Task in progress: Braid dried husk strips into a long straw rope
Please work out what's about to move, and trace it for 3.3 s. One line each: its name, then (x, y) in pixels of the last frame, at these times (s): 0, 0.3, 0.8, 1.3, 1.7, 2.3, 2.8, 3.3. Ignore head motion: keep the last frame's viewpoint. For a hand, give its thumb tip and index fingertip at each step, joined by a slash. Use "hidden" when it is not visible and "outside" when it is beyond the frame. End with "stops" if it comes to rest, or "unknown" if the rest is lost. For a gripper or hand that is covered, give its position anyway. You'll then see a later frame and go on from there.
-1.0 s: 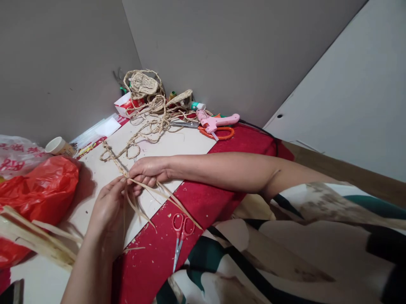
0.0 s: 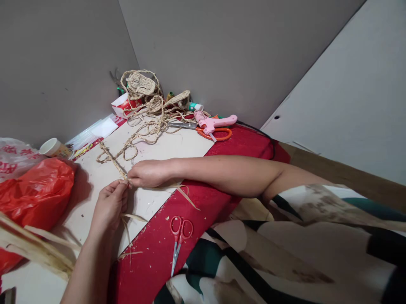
left hand: (131, 181)/(128, 189) (130, 181)/(129, 189) (132, 182)/(128, 190) (127, 182)/(125, 186) (133, 182)/(132, 186) (135, 197)/(131, 195) (126, 181)/(128, 188) (131, 184)/(133, 193)
right hand: (133, 183)/(136, 188) (134, 184)/(140, 190) (135, 202)/(141, 205) (121, 170)/(132, 176) (125, 185)/(140, 183) (127, 186)/(137, 183) (129, 188)/(130, 190) (135, 190)/(138, 196)

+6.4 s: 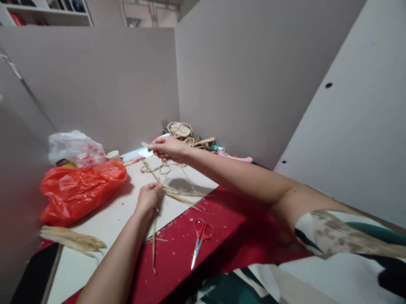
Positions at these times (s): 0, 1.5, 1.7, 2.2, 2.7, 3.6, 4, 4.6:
braided straw rope: (154, 175) (165, 171) stops
single dried husk strip: (147, 145) (168, 178) (171, 165) (169, 178) hidden hidden hidden hidden
right hand: (148, 151)/(152, 154) (168, 177)/(172, 186) (171, 167)/(174, 175) (171, 179)/(168, 179) (169, 183)/(170, 182) (172, 181)/(177, 186) (170, 185)/(174, 187) (163, 187)/(169, 196)

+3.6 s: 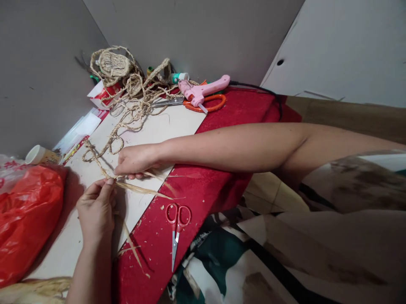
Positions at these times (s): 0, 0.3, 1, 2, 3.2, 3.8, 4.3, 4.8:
left hand: (115, 180)/(112, 183) (114, 179)/(112, 180) (113, 183)/(105, 180) (108, 183)/(102, 181) unknown
right hand: (118, 177)/(126, 181) (116, 184)/(121, 186) (103, 199)/(119, 200) (104, 188)/(112, 193) (106, 190)/(114, 185) (117, 188)/(121, 188) (125, 184)/(128, 188) (117, 199)/(122, 206)

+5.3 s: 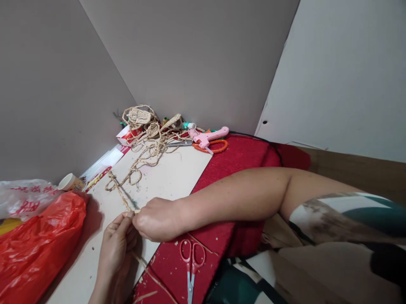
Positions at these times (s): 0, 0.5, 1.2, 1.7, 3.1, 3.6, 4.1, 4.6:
left hand: (134, 212)/(132, 224) (135, 215)/(133, 221) (139, 214)/(139, 221) (140, 222)/(138, 224) (140, 215)/(139, 224) (137, 214)/(135, 227) stops
right hand: (142, 230)/(141, 230) (122, 202)/(133, 206) (130, 218)/(146, 217) (136, 218)/(142, 221) (144, 218)/(148, 225) (141, 224)/(146, 229) (132, 231)/(146, 233) (130, 220)/(144, 220)

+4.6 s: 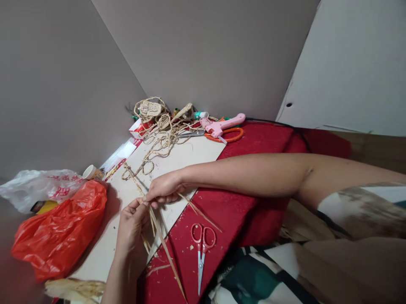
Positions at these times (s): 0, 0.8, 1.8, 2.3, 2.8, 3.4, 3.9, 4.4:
left hand: (150, 199)/(150, 207) (160, 216)/(157, 210) (153, 200)/(153, 212) (154, 202)/(151, 214) (153, 203)/(151, 212) (153, 204)/(154, 209) (158, 212)/(155, 214) (175, 245)/(171, 247)
right hand: (144, 205)/(157, 205) (148, 209)/(158, 200) (157, 205)/(160, 211) (155, 207)/(159, 211) unknown

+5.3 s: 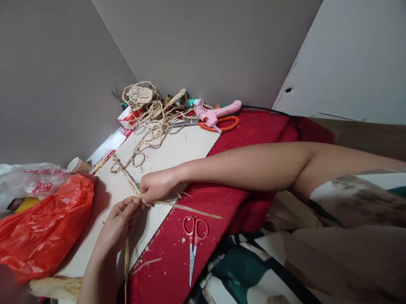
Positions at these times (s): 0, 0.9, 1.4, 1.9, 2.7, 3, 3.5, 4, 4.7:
braided straw rope: (129, 181) (130, 182) (127, 180) (128, 183) (130, 186) (125, 180) (121, 180) (118, 181) (111, 181)
left hand: (143, 199)/(142, 209) (144, 199)/(137, 213) (139, 201)/(134, 211) (144, 204)/(142, 208) (160, 237)/(156, 244) (130, 197)/(134, 201) (132, 194)/(131, 188) (125, 195)/(125, 194) (113, 195)/(120, 199)
right hand: (148, 203)/(151, 207) (148, 214)/(152, 216) (131, 197)/(144, 201) (139, 205)/(149, 203) (140, 210)/(145, 210) (132, 203)/(135, 206) (131, 202)/(134, 201) (127, 206)/(140, 207) (112, 162)/(114, 165)

